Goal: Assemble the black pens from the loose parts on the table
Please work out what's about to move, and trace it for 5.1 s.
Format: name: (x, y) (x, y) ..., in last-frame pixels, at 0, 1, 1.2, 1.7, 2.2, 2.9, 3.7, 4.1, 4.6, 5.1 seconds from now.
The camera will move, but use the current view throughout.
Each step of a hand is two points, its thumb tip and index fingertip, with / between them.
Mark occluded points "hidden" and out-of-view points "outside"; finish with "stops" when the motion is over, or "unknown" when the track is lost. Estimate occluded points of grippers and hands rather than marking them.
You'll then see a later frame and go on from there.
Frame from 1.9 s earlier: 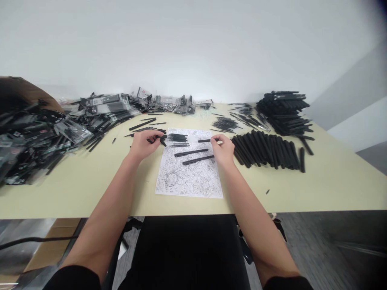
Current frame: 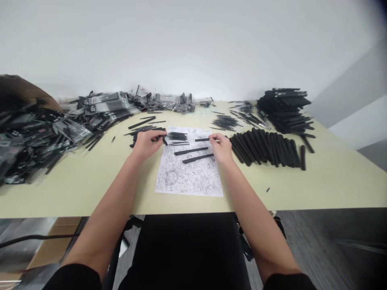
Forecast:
black pen: (204, 139) (194, 142) (194, 141) (192, 140) (191, 139) (192, 140) (190, 141) (190, 141) (191, 138) (191, 138)
black pen cap: (165, 143) (168, 141) (167, 139) (170, 138) (171, 138) (172, 140) (171, 141) (171, 141) (173, 140) (174, 140)
left hand: (162, 139)/(167, 135) (164, 139)/(164, 135) (164, 138)/(162, 132) (169, 140)/(167, 134) (169, 137)/(165, 134) (171, 137)/(167, 135) (172, 135)/(168, 137) (172, 135)/(168, 138) (173, 139)/(169, 137) (172, 140)/(168, 136)
right hand: (211, 139)/(208, 139) (201, 142)/(198, 140) (202, 141)/(200, 139) (201, 140)/(200, 138) (200, 142)/(200, 137) (200, 141)/(201, 137) stops

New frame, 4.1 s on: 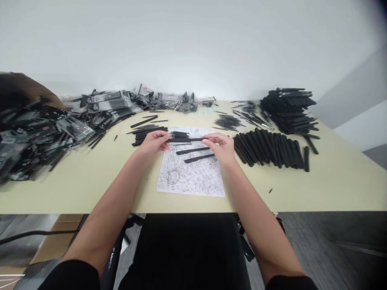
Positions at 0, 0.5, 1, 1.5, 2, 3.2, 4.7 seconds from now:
black pen: (192, 140) (193, 138) (193, 137) (193, 138) (192, 138) (159, 134) hidden
black pen: (193, 151) (193, 151) (193, 151) (193, 151) (193, 151) (193, 151) (191, 143)
black pen cap: (181, 152) (181, 152) (181, 152) (181, 152) (181, 152) (181, 152) (180, 144)
left hand: (174, 134)/(171, 137) (175, 138)/(171, 136) (174, 139)/(170, 135) (174, 140)/(170, 134) (174, 143)/(170, 135) (154, 136)/(157, 134) (179, 145)/(181, 146)
right hand: (203, 140)/(204, 138) (204, 137)/(205, 136) (204, 138)/(205, 135) (204, 138)/(205, 136) (203, 138)/(204, 138) (205, 147)/(202, 147) (202, 141)/(204, 145)

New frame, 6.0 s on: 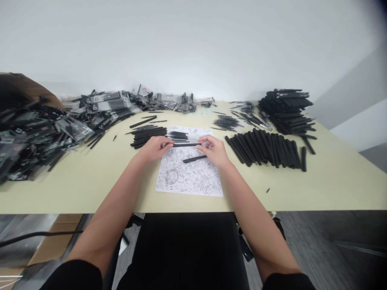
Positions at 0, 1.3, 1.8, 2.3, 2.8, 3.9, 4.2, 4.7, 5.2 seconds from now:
black pen: (186, 144) (184, 143) (183, 141) (191, 138) (195, 139) (203, 131) stops
black pen cap: (171, 145) (170, 142) (168, 141) (173, 138) (169, 137) hidden hidden hidden (133, 119)
left hand: (172, 145)/(174, 146) (170, 133)/(172, 138) (168, 127)/(172, 139) (174, 137)/(172, 138) (171, 130)/(165, 143) (144, 122)/(144, 134) (139, 123)/(139, 133) (140, 123)/(140, 124) (139, 120)/(138, 119)
right hand: (196, 146)/(198, 143) (197, 143)/(199, 144) (197, 143)/(197, 142) (200, 140)/(200, 139) (199, 141)/(199, 140) (208, 136)/(209, 133) stops

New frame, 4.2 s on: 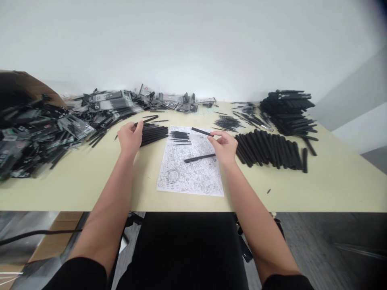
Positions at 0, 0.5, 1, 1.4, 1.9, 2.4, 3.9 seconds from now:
black pen: (204, 132) (204, 132) (204, 133) (204, 133) (204, 133) (206, 135) (210, 141)
black pen cap: hidden hidden (135, 118) (123, 118) (116, 120) hidden (170, 142)
left hand: (141, 122)/(141, 132) (142, 122)/(142, 123) (141, 120)/(140, 118) (128, 116)/(128, 118) (123, 114)/(122, 117) (157, 132)/(155, 129) (166, 142)/(166, 141)
right hand: (209, 136)/(210, 134) (209, 137)/(210, 134) (209, 137)/(210, 134) (209, 136)/(210, 134) (209, 137)/(210, 135) (214, 134)/(213, 133) (218, 137)/(215, 139)

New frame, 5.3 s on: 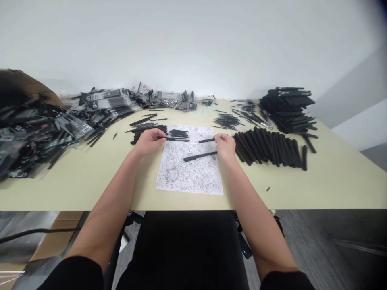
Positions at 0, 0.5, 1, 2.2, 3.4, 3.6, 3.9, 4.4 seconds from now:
black pen: (208, 140) (209, 138) (206, 136) (189, 140) stops
right hand: (216, 136)/(213, 138) (219, 133)/(215, 135) (216, 132)/(212, 134) (199, 143)/(202, 141) (201, 138)/(201, 142) (203, 136)/(202, 147) (199, 141)/(201, 141) (199, 140)/(200, 142)

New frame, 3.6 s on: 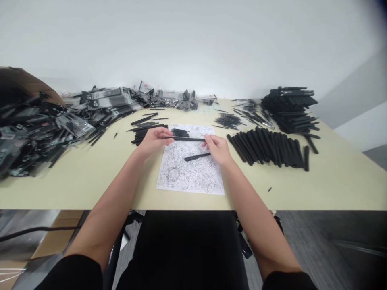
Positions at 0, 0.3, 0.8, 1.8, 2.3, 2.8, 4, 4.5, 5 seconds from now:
black pen: (190, 139) (190, 139) (190, 138) (162, 125) (148, 127) hidden hidden hidden hidden
black pen: (200, 156) (200, 156) (200, 156) (200, 156) (200, 156) hidden (186, 137) stops
left hand: (175, 141)/(172, 136) (174, 140)/(170, 136) (174, 141)/(171, 136) (153, 126)/(153, 125) (144, 131)/(140, 129) (164, 138)/(165, 135) (167, 131)/(167, 132) (170, 130)/(168, 138) (170, 130)/(168, 133)
right hand: (204, 135)/(204, 146) (200, 140)/(202, 141) (201, 139)/(202, 142) (196, 146)/(199, 147) (195, 150)/(198, 149) unknown

